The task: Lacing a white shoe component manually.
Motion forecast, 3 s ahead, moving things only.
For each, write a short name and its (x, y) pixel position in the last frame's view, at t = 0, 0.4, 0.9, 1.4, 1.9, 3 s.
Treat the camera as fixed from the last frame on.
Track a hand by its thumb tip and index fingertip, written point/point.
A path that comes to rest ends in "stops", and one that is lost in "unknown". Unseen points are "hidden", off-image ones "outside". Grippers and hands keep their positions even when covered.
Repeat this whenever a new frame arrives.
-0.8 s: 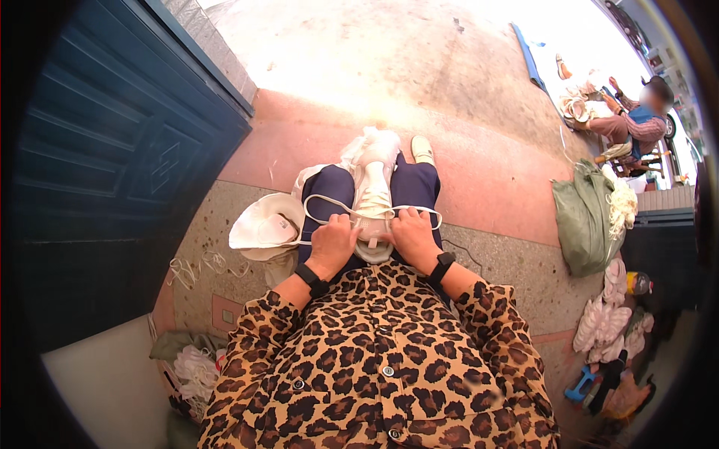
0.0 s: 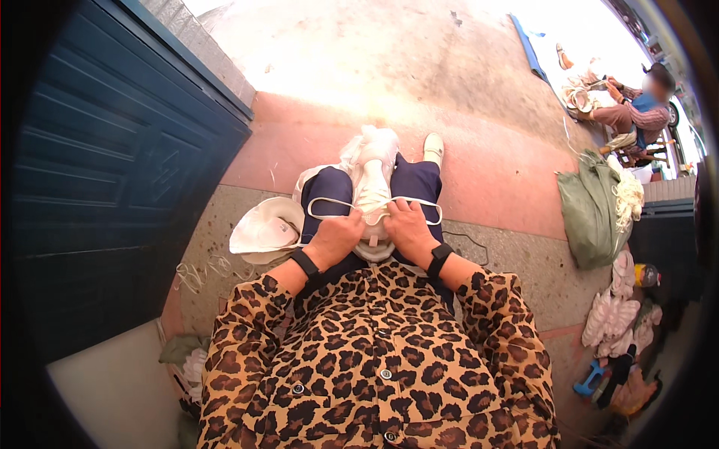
white shoe upper with lace: (373, 218) (373, 224) (365, 213) (365, 213) (365, 213) (376, 233)
white unlaced shoe upper: (267, 227) (267, 227) (269, 232) (268, 199) (293, 198) (374, 195)
left hand: (353, 229)/(354, 225) (376, 182)/(374, 181) (246, 256)/(237, 250) (245, 195)/(237, 174) (301, 219)/(305, 220) (366, 237)/(359, 224)
right hand: (392, 225)/(393, 224) (392, 174)/(390, 172) (428, 182)/(427, 175) (289, 240)/(289, 220) (304, 230)/(307, 220) (400, 231)/(387, 245)

